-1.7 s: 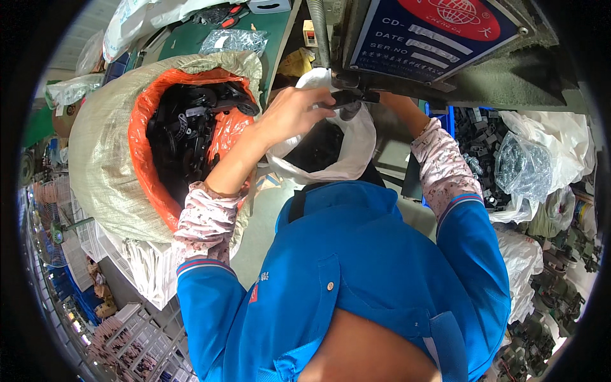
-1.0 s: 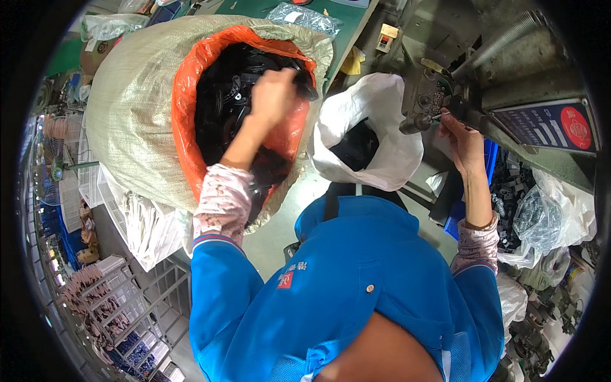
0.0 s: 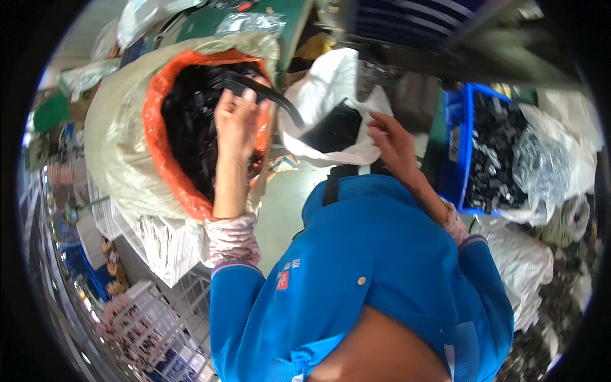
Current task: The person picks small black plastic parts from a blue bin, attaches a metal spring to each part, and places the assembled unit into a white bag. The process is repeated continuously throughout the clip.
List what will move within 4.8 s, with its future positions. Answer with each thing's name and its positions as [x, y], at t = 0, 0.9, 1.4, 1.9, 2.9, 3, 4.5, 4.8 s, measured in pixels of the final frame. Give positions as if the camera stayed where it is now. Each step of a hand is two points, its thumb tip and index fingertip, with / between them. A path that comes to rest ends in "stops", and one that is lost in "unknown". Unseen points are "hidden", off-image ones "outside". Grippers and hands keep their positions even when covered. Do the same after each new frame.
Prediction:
curved black plastic lever: [267, 93] [473, 139] [461, 125] [457, 147] [394, 126] [390, 126] [390, 146] [391, 124]
small metal coil spring: hidden [487, 153] [471, 148] [469, 165] [417, 121] [413, 120] hidden hidden
small black plastic block: hidden hidden hidden hidden [428, 124] [423, 121] [400, 119] [404, 110]
left hand: [250, 92]/[250, 79] [486, 154]/[486, 144] [472, 140]/[469, 143] [467, 164]/[468, 160] [410, 126]/[408, 119] [408, 125]/[405, 118] [408, 133]/[401, 119] [403, 130]/[393, 129]
right hand: [372, 131]/[371, 117] [488, 161]/[491, 154] [491, 163]/[498, 152] [467, 183]/[475, 172] [439, 126]/[430, 115] [434, 125]/[426, 113] [410, 115]/[406, 114] [426, 120]/[415, 113]

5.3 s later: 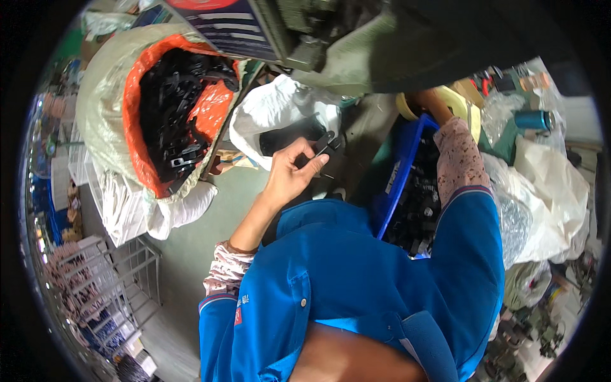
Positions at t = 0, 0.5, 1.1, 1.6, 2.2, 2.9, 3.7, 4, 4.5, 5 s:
curved black plastic lever: [315, 150] [321, 121] [303, 119] [301, 112] [308, 99] [316, 94] [268, 116] hidden hidden hidden
small black plastic block: [327, 141] [326, 116] [302, 113] hidden hidden hidden hidden hidden hidden hidden
short black plastic clip: hidden [398, 100] [333, 113] [323, 107] [319, 96] [337, 97] hidden hidden hidden hidden
curved black plastic lever: hidden hidden hidden hidden hidden hidden hidden hidden [217, 112] [267, 86]
left hand: [325, 157]/[310, 160] [320, 134]/[306, 135] [294, 130]/[280, 125] [288, 118]/[299, 95] [286, 104]/[285, 93] [285, 101]/[287, 90] [253, 97]/[251, 81] [226, 73]/[221, 81] [211, 90]/[205, 87] [267, 102]/[267, 91]
right hand: [414, 86]/[415, 74] [417, 93]/[408, 89] [338, 121]/[338, 104] [324, 117]/[325, 102] [327, 105]/[326, 92] [352, 94]/[351, 85] [379, 90]/[381, 86] [353, 97]/[348, 91] [319, 89]/[319, 84] [335, 154]/[350, 152]

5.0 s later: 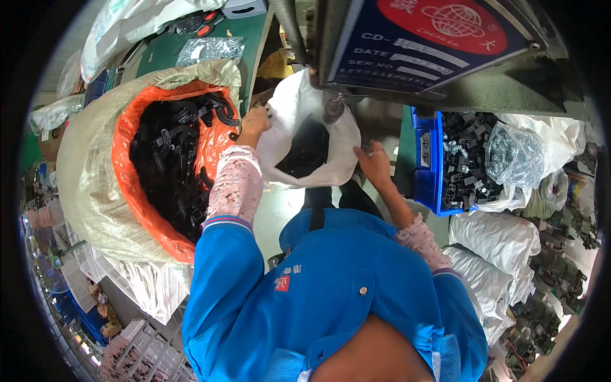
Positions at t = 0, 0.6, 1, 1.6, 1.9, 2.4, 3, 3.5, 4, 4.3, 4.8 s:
curved black plastic lever: [258, 105] [228, 110] [372, 146] [429, 150] [422, 145] [422, 145] [407, 132] [384, 143] [344, 151] [339, 151] [371, 184]
small metal coil spring: hidden hidden hidden [447, 162] [443, 156] [442, 157] [432, 138] [413, 136] [375, 142] [368, 140] [382, 133]
small black plastic block: hidden hidden hidden hidden hidden hidden hidden [423, 139] [385, 136] [378, 136] [390, 126]
left hand: [265, 121]/[259, 110] [244, 110]/[231, 107] [390, 155]/[385, 153] [444, 162]/[441, 159] [440, 153]/[436, 152] [439, 147]/[437, 151] [428, 138]/[427, 132] [406, 142]/[403, 136] [371, 143]/[370, 142] [365, 143]/[362, 141] [372, 161]/[371, 145]
right hand: [358, 149]/[370, 141] [357, 160]/[360, 159] [442, 147]/[444, 143] [453, 163]/[449, 157] [452, 155]/[453, 149] [446, 163]/[447, 156] [471, 118]/[468, 104] [436, 140]/[423, 130] [400, 138]/[385, 127] [392, 132]/[379, 124] [407, 120]/[391, 114]

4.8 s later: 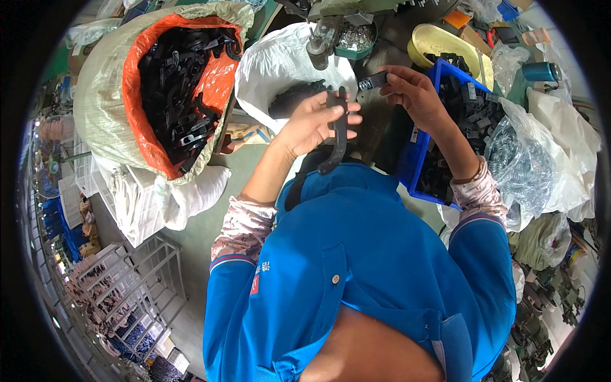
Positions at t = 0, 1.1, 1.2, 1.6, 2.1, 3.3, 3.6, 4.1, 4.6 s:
curved black plastic lever: [339, 132] [349, 134] [350, 132] [363, 101] [359, 94] [310, 61] [311, 41] [315, 40] [318, 44]
small black plastic block: [375, 80] [372, 97] [373, 96] [377, 89] [372, 87] hidden hidden hidden hidden
short black plastic clip: hidden hidden hidden hidden hidden [341, 58] [337, 40] [340, 40] [344, 44]
left hand: [343, 105]/[350, 94] [364, 123]/[368, 105] [365, 120]/[369, 105] [372, 106]/[362, 90] [369, 102]/[355, 106] [308, 74]/[315, 49] [299, 53]/[303, 36] [308, 50]/[315, 33] [301, 54]/[297, 45]
right hand: [392, 76]/[379, 71] [384, 91]/[377, 84] [385, 92]/[379, 87] [391, 96]/[386, 92] [450, 56]/[448, 53] [347, 65]/[338, 50] [338, 50]/[334, 32] [345, 49]/[344, 38] [348, 56]/[346, 44]

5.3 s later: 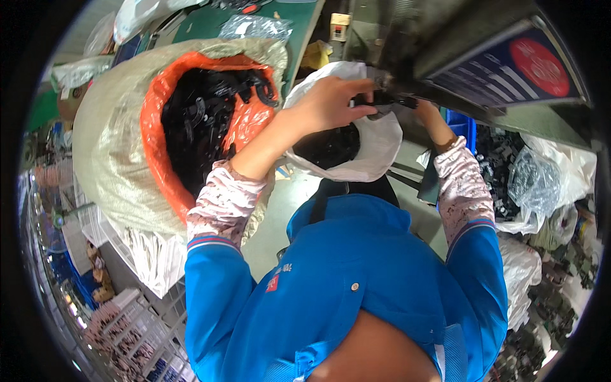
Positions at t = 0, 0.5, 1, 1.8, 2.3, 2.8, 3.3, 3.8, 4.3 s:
curved black plastic lever: hidden hidden hidden [362, 141] [476, 167] [476, 167] [466, 160] [435, 149] [412, 134]
small metal coil spring: hidden hidden hidden hidden [487, 175] [493, 171] [476, 157] [455, 142] [437, 141]
small black plastic block: hidden hidden hidden hidden hidden hidden hidden [459, 146] [445, 142]
left hand: [371, 113]/[366, 99] [227, 75]/[220, 69] [218, 80]/[210, 74] [380, 146]/[378, 145] [481, 182]/[484, 168] [484, 181]/[485, 171] [475, 174]/[476, 161] [452, 151]/[453, 142] [435, 144]/[431, 138]
right hand: [403, 88]/[402, 79] [416, 104]/[412, 101] [397, 96]/[396, 94] [473, 173]/[473, 162] [486, 182]/[489, 173] [498, 181]/[498, 174] [491, 170]/[489, 163] [472, 149]/[461, 145] [459, 146]/[449, 136]

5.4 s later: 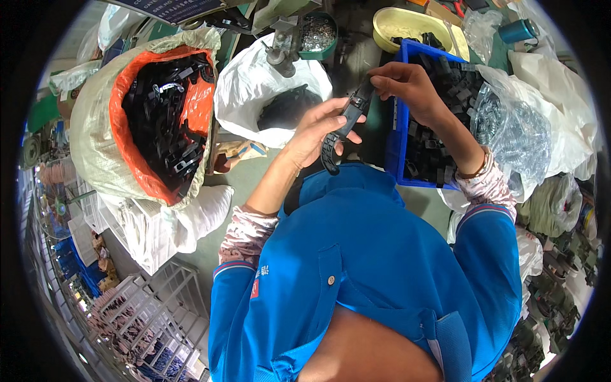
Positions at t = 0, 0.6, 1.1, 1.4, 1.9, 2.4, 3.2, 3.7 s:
curved black plastic lever: [338, 134] [347, 104] [341, 99] [322, 98] [302, 105] [304, 87] [271, 78] [266, 55]
small black plastic block: [363, 92] [358, 92] [352, 89] [334, 89] [313, 98] [314, 77] hidden hidden
short black plastic clip: hidden hidden hidden hidden hidden [411, 25] [301, 65] [289, 48]
left hand: [343, 117]/[355, 103] [355, 103]/[352, 92] [347, 100]/[338, 108] [333, 102]/[322, 110] [314, 111]/[301, 120] [314, 94]/[299, 101] [275, 90]/[276, 67] [259, 68]/[246, 66]
right hand: [376, 80]/[369, 76] [374, 90]/[370, 89] [429, 20]/[433, 23] [421, 34]/[424, 33] [416, 32]/[418, 33] [418, 12]/[413, 9] [307, 71]/[302, 59] [290, 59]/[288, 45]

